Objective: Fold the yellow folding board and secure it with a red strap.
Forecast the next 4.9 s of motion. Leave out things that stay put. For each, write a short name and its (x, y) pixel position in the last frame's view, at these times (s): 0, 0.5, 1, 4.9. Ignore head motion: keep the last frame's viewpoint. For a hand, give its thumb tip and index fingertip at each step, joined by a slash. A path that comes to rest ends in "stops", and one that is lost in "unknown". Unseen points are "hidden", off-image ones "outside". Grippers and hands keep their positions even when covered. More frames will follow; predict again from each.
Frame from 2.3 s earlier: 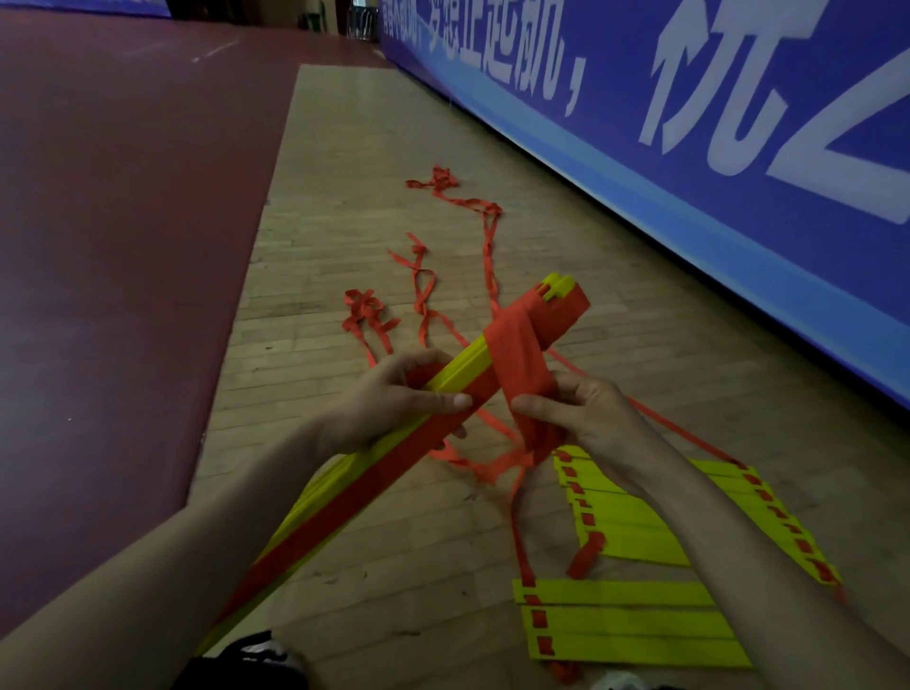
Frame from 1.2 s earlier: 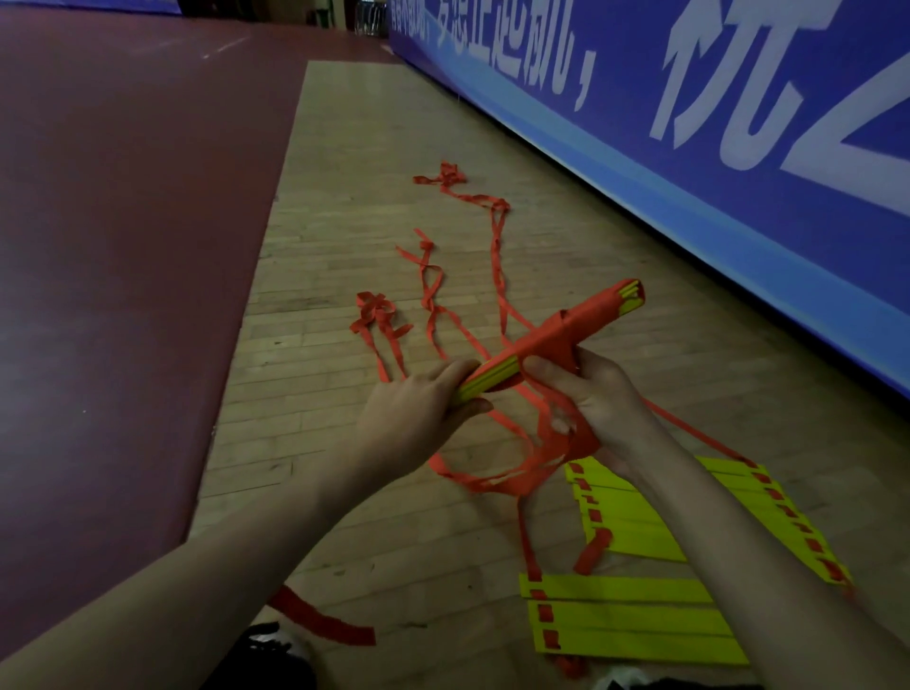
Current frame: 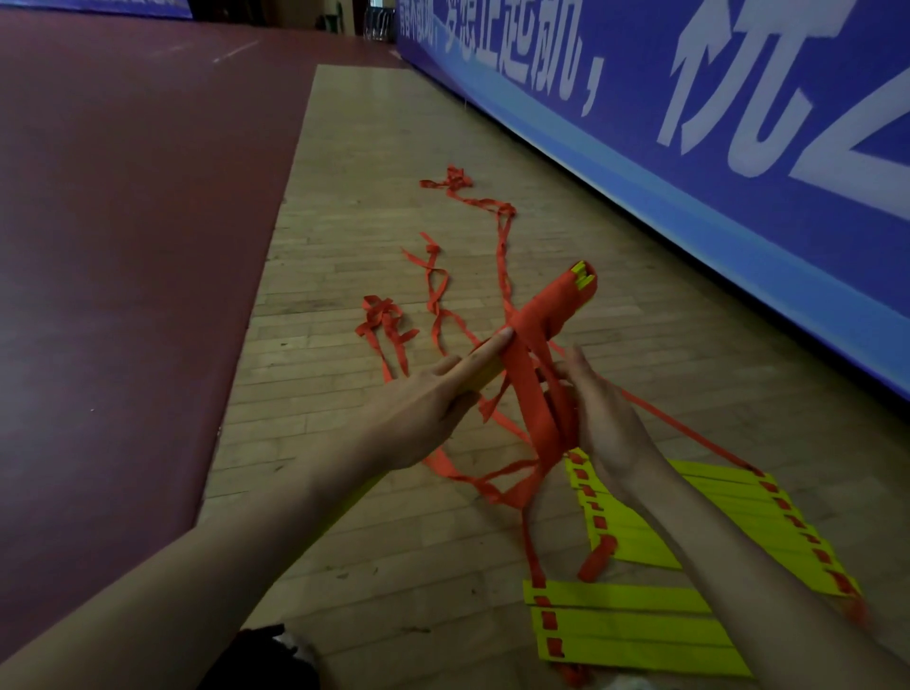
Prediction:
yellow slat bundle with red strap: (466, 381) (465, 374) (466, 380) (484, 414)
left hand: (480, 389)/(509, 321) (478, 382)/(511, 318) (479, 393)/(507, 322) (535, 426)/(523, 403)
right hand: (552, 345)/(519, 362) (524, 397)/(540, 368) (538, 380)/(522, 379) (543, 371)/(549, 374)

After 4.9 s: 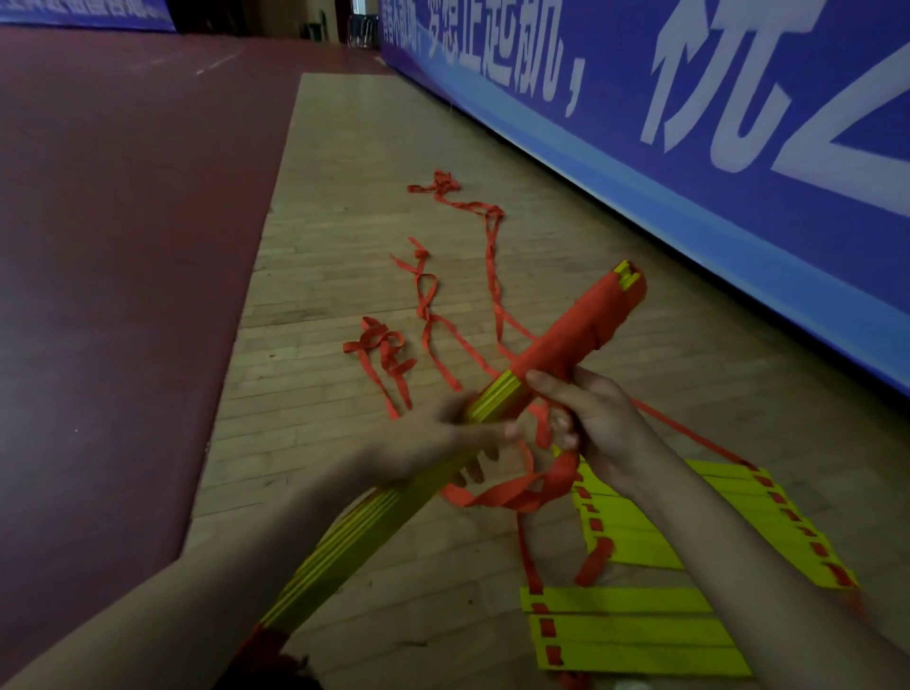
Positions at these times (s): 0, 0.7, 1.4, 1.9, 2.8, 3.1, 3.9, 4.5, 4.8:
yellow slat bundle with red strap: (466, 424) (433, 419) (466, 417) (472, 434) (476, 400) (460, 395) (479, 423) (499, 411) (472, 395)
left hand: (518, 434)/(507, 411) (464, 400)/(457, 400) (479, 388)/(480, 434) (507, 415)/(507, 421) (490, 430)/(493, 357) (479, 414)/(483, 355) (503, 462)/(503, 449) (485, 456)/(508, 359) (470, 437)/(483, 349)
right hand: (525, 378)/(532, 381) (510, 426)/(507, 416) (504, 401)/(509, 368) (532, 370)/(539, 386) (530, 376)/(536, 391) (526, 386)/(530, 386) (538, 371)/(550, 384) (542, 364)/(559, 388) (534, 382)/(537, 374)

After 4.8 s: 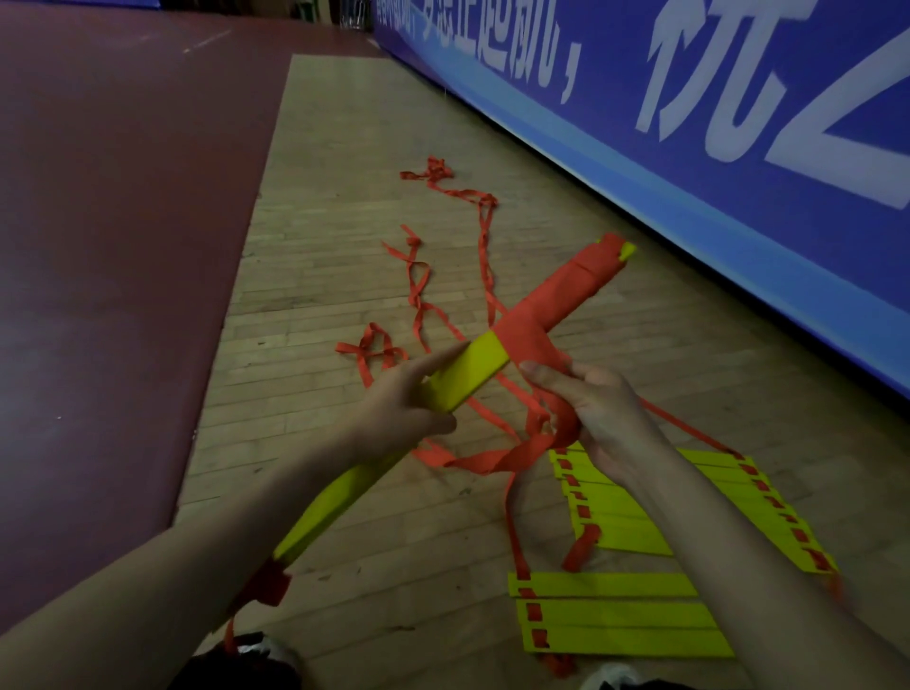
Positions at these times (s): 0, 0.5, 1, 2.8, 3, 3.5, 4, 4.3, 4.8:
yellow slat bundle with red strap: (458, 381) (482, 379) (473, 414) (496, 378) (483, 399) (490, 373) (483, 347) (477, 352) (485, 355)
left hand: (456, 424)/(469, 335) (453, 431)/(491, 375) (486, 496)/(504, 424) (464, 407)/(498, 411) (499, 441)/(493, 417) (480, 420)/(472, 365) (465, 401)/(468, 348) (473, 397)/(483, 354) unknown
right hand: (520, 369)/(523, 360) (525, 363)/(529, 353) (519, 368)/(549, 385) (534, 361)/(531, 365) (527, 365)/(533, 378) (523, 379)/(521, 384) (511, 381)/(514, 365) (512, 367)/(517, 373) (496, 356)/(504, 356)

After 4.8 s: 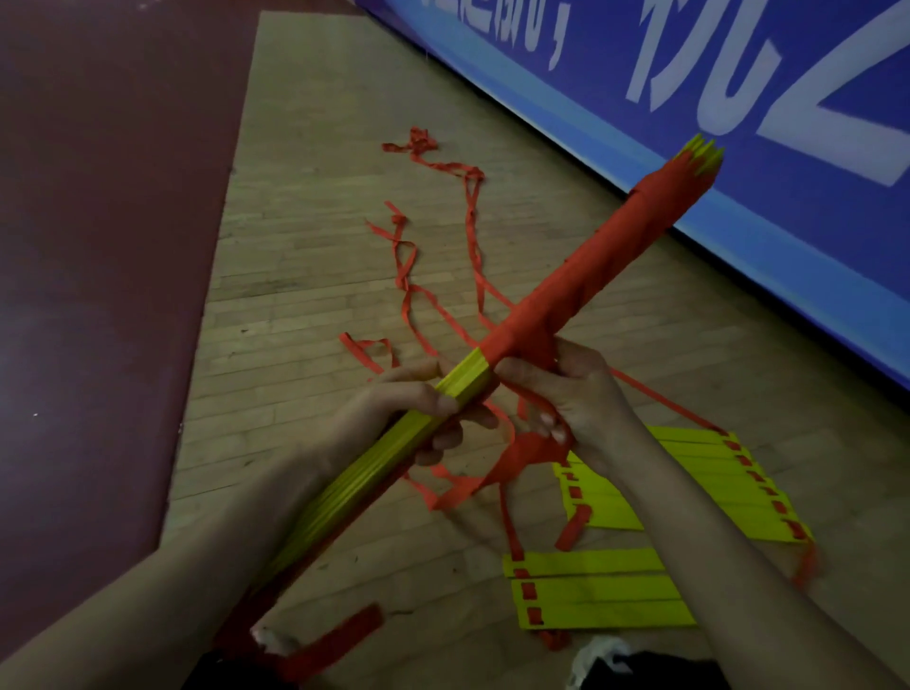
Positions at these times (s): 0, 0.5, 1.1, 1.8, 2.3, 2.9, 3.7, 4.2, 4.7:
yellow slat bundle with red strap: (486, 363) (509, 376) (491, 347) (513, 351) (513, 367) (508, 343) (517, 320) (503, 335) (533, 346)
right hand: (498, 366)/(505, 363) (511, 345)/(526, 362) (500, 389)/(503, 402) (515, 379)/(526, 370) (519, 369)/(533, 378) (506, 405)/(507, 406) (531, 375)/(537, 365) (529, 372)/(530, 379) (527, 366)/(536, 369)

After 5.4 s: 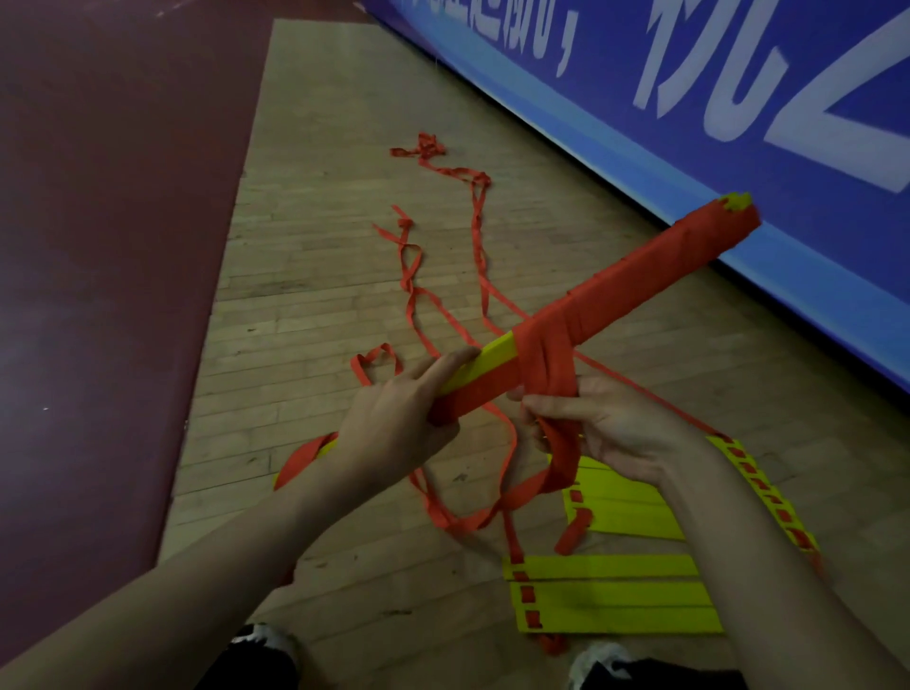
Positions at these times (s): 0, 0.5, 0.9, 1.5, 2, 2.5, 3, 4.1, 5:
yellow slat bundle with red strap: (533, 339) (537, 318) (580, 329) (565, 333) (553, 302) (598, 312) (601, 309) (613, 291) (590, 291)
left hand: (454, 418)/(475, 338) (466, 422)/(483, 363) (471, 434)/(513, 410) (472, 421)/(475, 347) (470, 414)/(475, 344) (481, 434)/(484, 415) (485, 419)/(476, 355) (486, 454)/(517, 436) (481, 425)/(470, 372)
right hand: (522, 403)/(513, 401) (530, 367)/(536, 366) (535, 373)/(534, 384) (528, 365)/(531, 374) (527, 381)/(529, 388) (534, 379)/(532, 384) (535, 346)/(543, 366) (535, 385)/(523, 378) (526, 382)/(524, 388)

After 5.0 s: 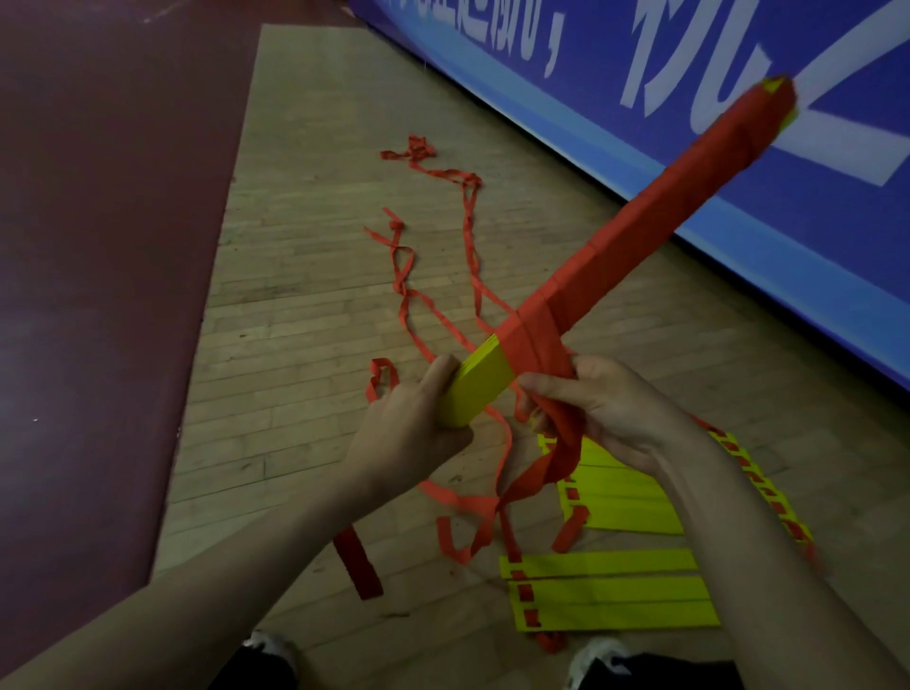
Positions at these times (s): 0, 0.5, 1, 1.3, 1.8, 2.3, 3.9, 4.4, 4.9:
yellow slat bundle with red strap: (576, 287) (563, 271) (576, 285) (590, 283) (586, 308) (569, 265) (567, 269) (530, 275) (593, 256)
left hand: (471, 424)/(460, 370) (477, 445)/(494, 397) (511, 426)/(515, 420) (504, 435)/(474, 374) (466, 431)/(468, 386) (486, 430)/(494, 378) (473, 432)/(502, 342) (471, 420)/(471, 358) (482, 386)/(491, 380)
right hand: (515, 379)/(513, 385) (524, 369)/(520, 367) (517, 357)/(526, 361) (519, 345)/(535, 358) (514, 363)/(522, 383) (519, 351)/(520, 372) (514, 397)/(502, 398) (514, 368)/(510, 359) (515, 340)/(526, 342)

